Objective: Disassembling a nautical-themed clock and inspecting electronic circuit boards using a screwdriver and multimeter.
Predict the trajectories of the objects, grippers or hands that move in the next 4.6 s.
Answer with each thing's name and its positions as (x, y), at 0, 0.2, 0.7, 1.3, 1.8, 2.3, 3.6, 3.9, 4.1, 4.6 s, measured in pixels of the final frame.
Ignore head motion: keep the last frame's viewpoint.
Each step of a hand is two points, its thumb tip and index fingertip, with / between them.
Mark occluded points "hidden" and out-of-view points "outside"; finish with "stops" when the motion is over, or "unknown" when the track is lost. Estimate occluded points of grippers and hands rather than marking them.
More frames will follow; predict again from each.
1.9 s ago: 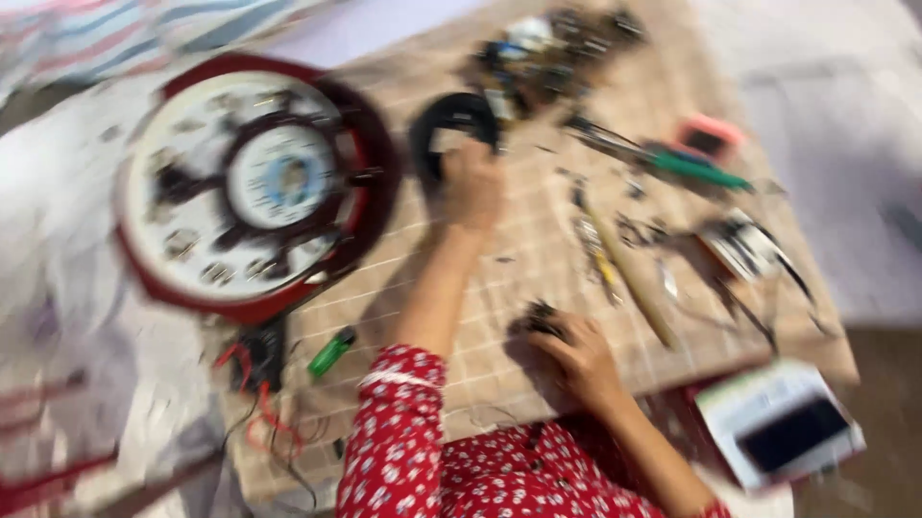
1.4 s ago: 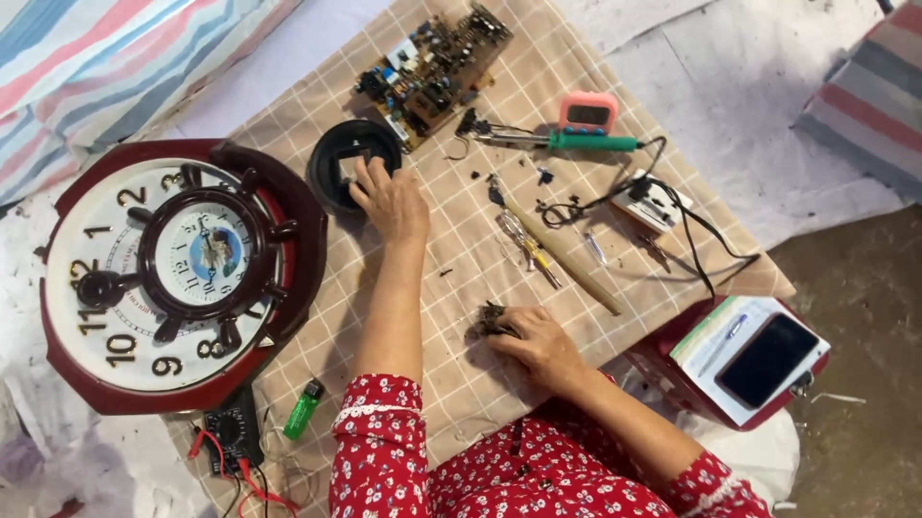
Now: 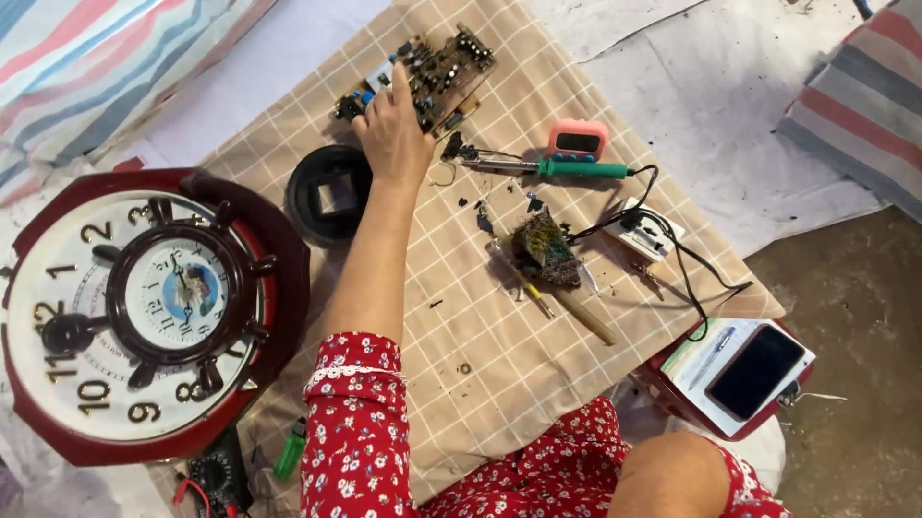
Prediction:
long brown circuit board: (436, 79) (432, 81) (464, 349) (451, 354) (453, 364) (453, 364) (421, 286) (411, 283) stops
yellow power supply board: (363, 98) (363, 98) (363, 98) (363, 98) (415, 105) (398, 102) (403, 466) (407, 432) (417, 413) (417, 408)
screwdriver with clear and red handle: hidden hidden (581, 380) (537, 356) (522, 360) (521, 361) (439, 279) (442, 279) (481, 328) (533, 378)
left hand: (432, 139)/(398, 67) (419, 142)/(372, 66) (433, 404)/(405, 359) (417, 361)/(398, 324) (370, 122)/(328, 101) (362, 91)/(335, 68) (381, 478)/(358, 436) (381, 434)/(356, 396) (374, 416)/(350, 382) (374, 412)/(353, 386)

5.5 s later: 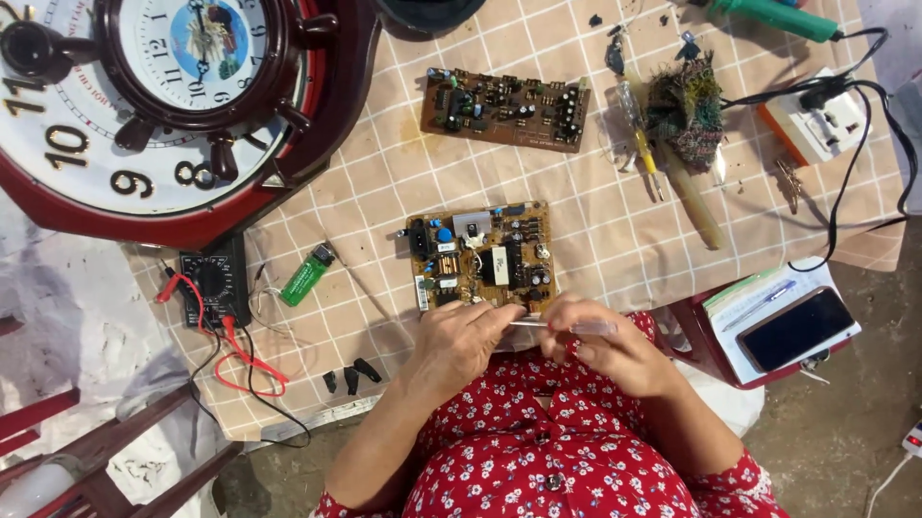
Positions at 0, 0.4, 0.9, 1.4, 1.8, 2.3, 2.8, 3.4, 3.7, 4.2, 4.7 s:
screwdriver with clear and red handle: (568, 327) (669, 271) (569, 257) (480, 230) (481, 241) (473, 252) hidden hidden hidden hidden (469, 272)
left hand: (513, 318)/(516, 319) (430, 271)/(428, 247) (411, 273)/(411, 253) (417, 241)/(417, 229) (411, 235)/(413, 229) (406, 238)/(407, 227) (469, 305)/(472, 280) (500, 298)/(513, 284) (508, 297)/(511, 291) (491, 299)/(498, 275) (489, 286)/(474, 273)
right hand: (585, 344)/(552, 329) (680, 262)/(699, 252) (580, 259)/(572, 258) (497, 232)/(487, 238) (492, 242)/(488, 247) (492, 258)/(482, 263) (479, 285)/(478, 270) (484, 288)/(466, 271) (492, 275)/(485, 247) (478, 267)/(478, 254) (524, 226)/(507, 207)

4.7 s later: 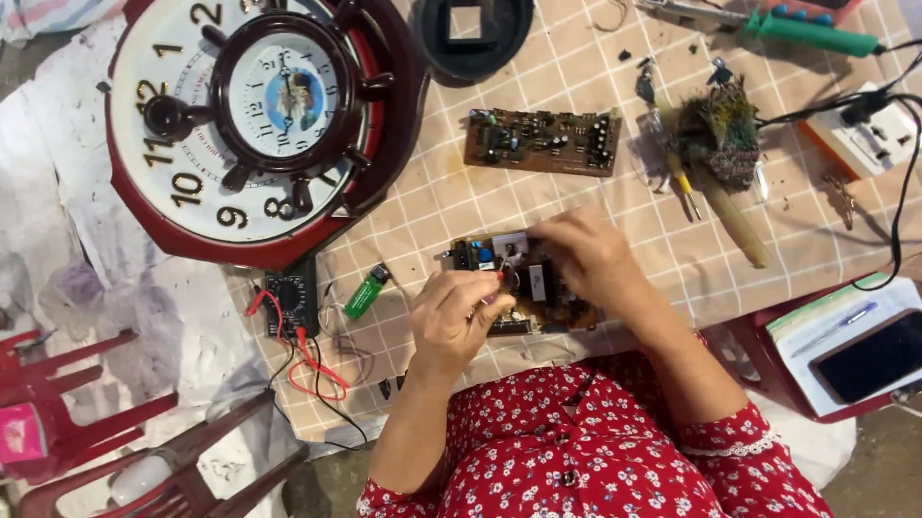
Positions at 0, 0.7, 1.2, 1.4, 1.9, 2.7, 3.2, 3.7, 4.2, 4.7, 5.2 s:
screwdriver with clear and red handle: (493, 285) (500, 283) (505, 282) (496, 277) (503, 278) (510, 273) (496, 272) (491, 274) (493, 276) (493, 278) (500, 274)
left hand: (510, 297)/(498, 286) (519, 306)/(514, 294) (519, 297)/(504, 289) (509, 287)/(490, 279) (505, 289)/(504, 281) (504, 292)/(506, 278) (504, 273)/(497, 273) (501, 283)/(483, 275) (510, 283)/(479, 282) (505, 279)/(479, 281) (512, 283)/(492, 282)
right hand: (550, 244)/(532, 228) (500, 283)/(494, 274) (601, 227)/(587, 212) (580, 247)/(566, 231) (589, 241)/(575, 229) stops

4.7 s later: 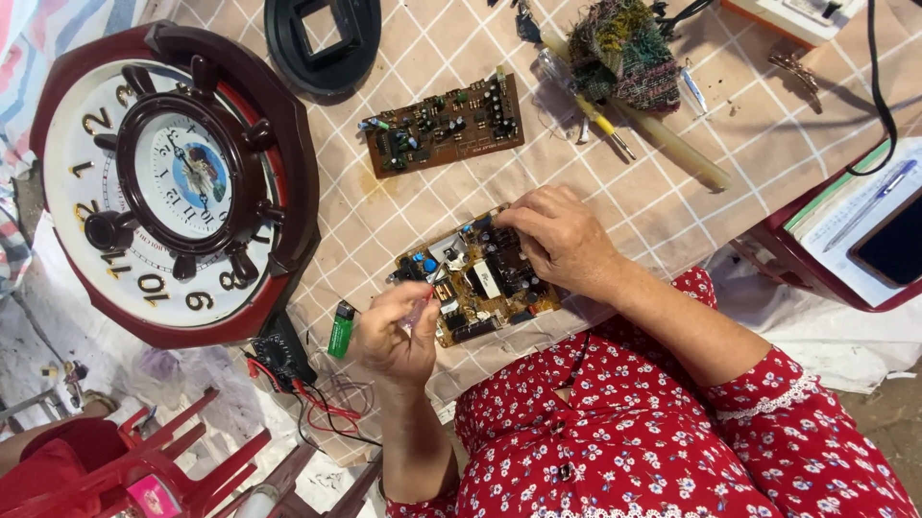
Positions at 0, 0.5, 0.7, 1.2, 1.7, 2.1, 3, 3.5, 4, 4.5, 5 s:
screwdriver with clear and red handle: (424, 302) (428, 298) (414, 298) (419, 296) (397, 308) (439, 267) (409, 283) (407, 294) (412, 299) (431, 308) (418, 318)
left hand: (435, 301)/(411, 310) (440, 305)/(425, 306) (437, 293)/(422, 291) (430, 292)/(423, 289) (423, 289)/(410, 292) (442, 262)/(440, 257) (405, 286)/(414, 272) (413, 301)/(408, 294) (417, 304)/(408, 296) (451, 308)/(425, 311) (431, 319)/(439, 306)

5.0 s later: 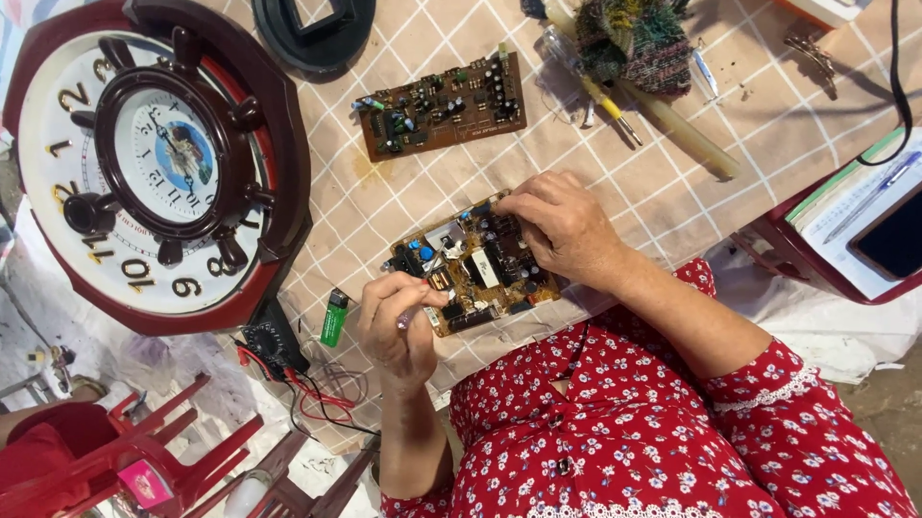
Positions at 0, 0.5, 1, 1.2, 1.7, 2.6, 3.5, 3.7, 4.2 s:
screwdriver with clear and red handle: (413, 308) (410, 297) (412, 300) (413, 297) (415, 300) (394, 290) (403, 284) (400, 287) (362, 286)
left hand: (427, 310)/(435, 295) (436, 292)/(424, 286) (437, 295)/(421, 290) (441, 290)/(425, 283) (438, 302)/(421, 294) (405, 293)/(409, 275) (406, 295)/(400, 283) (404, 298)/(398, 287) (368, 292)/(361, 280)
right hand: (518, 208)/(500, 210) (558, 257)/(536, 263) (556, 255)/(550, 264) (555, 257)/(548, 264) (553, 265)/(548, 265) (550, 261)/(544, 263) (552, 257)/(543, 259) (529, 240)/(519, 231) (490, 218)/(479, 184)

